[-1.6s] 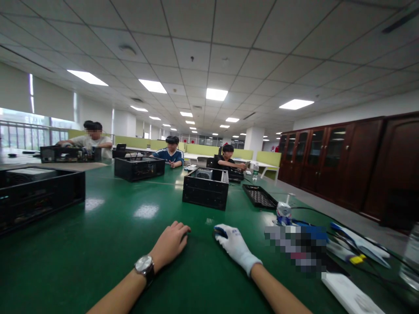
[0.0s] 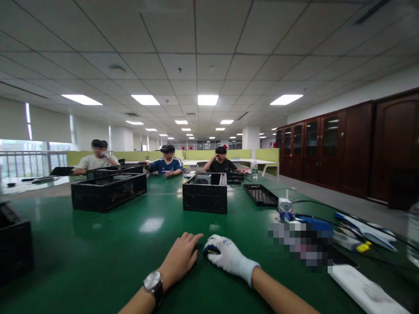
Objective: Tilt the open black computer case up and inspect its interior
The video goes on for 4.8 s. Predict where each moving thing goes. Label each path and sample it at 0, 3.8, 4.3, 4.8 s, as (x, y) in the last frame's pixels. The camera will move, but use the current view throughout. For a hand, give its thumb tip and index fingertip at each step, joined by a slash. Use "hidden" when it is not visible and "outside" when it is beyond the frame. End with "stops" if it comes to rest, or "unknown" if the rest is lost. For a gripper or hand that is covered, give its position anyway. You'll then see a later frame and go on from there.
open black computer case: (205, 193) (187, 252) (191, 255) (208, 240)
left hand: (195, 251)/(203, 235) (158, 286)/(190, 237) outside/(185, 286) (177, 265)/(202, 262)

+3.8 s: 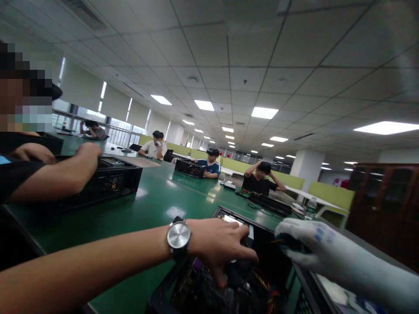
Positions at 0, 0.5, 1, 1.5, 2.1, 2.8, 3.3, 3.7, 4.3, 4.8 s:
open black computer case: (236, 270) (251, 281) (252, 269) (253, 210) (253, 210) (253, 210) (253, 210) (253, 210) (251, 210) (262, 243)
small black handheld tool: hidden hidden hidden (262, 268) (250, 274) (244, 274) (249, 275) (266, 307) (255, 293) (353, 294)
left hand: (225, 293)/(259, 263) outside (228, 279)/(259, 295) (234, 262)/(241, 262) (246, 274)/(247, 260) (247, 271)/(246, 258) (242, 266)/(244, 255) (253, 215)/(256, 209) (254, 208)/(251, 203) (265, 240)/(256, 237)

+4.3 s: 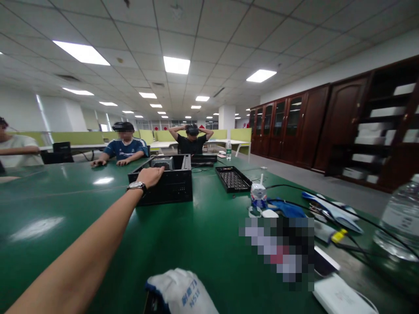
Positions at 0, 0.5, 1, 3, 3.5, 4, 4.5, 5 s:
open black computer case: (164, 180) (136, 239) hidden outside (141, 254) (158, 209) (158, 198) (158, 198)
small black handheld tool: (155, 303) (244, 225) (220, 242) hidden hidden (168, 282) (149, 299) (140, 286)
left hand: (164, 177)/(161, 173) (118, 248)/(120, 241) unknown
right hand: outside/(147, 284) (231, 229)/(237, 213) (209, 243)/(214, 224) unknown

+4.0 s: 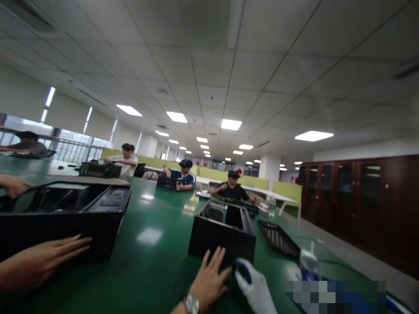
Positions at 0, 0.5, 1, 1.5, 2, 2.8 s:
small black handheld tool: (244, 273) (223, 287) (219, 275) (216, 281) (214, 279) (213, 276)
left hand: (224, 278)/(231, 262) (210, 279)/(214, 284) (207, 282)/(213, 288) (208, 283)/(214, 288) (207, 282)/(212, 287) (205, 268)/(206, 271)
right hand: (236, 267)/(234, 264) (221, 286)/(217, 267) (217, 273)/(211, 264) (213, 277)/(210, 278) (213, 274)/(209, 273) (212, 273)/(210, 271)

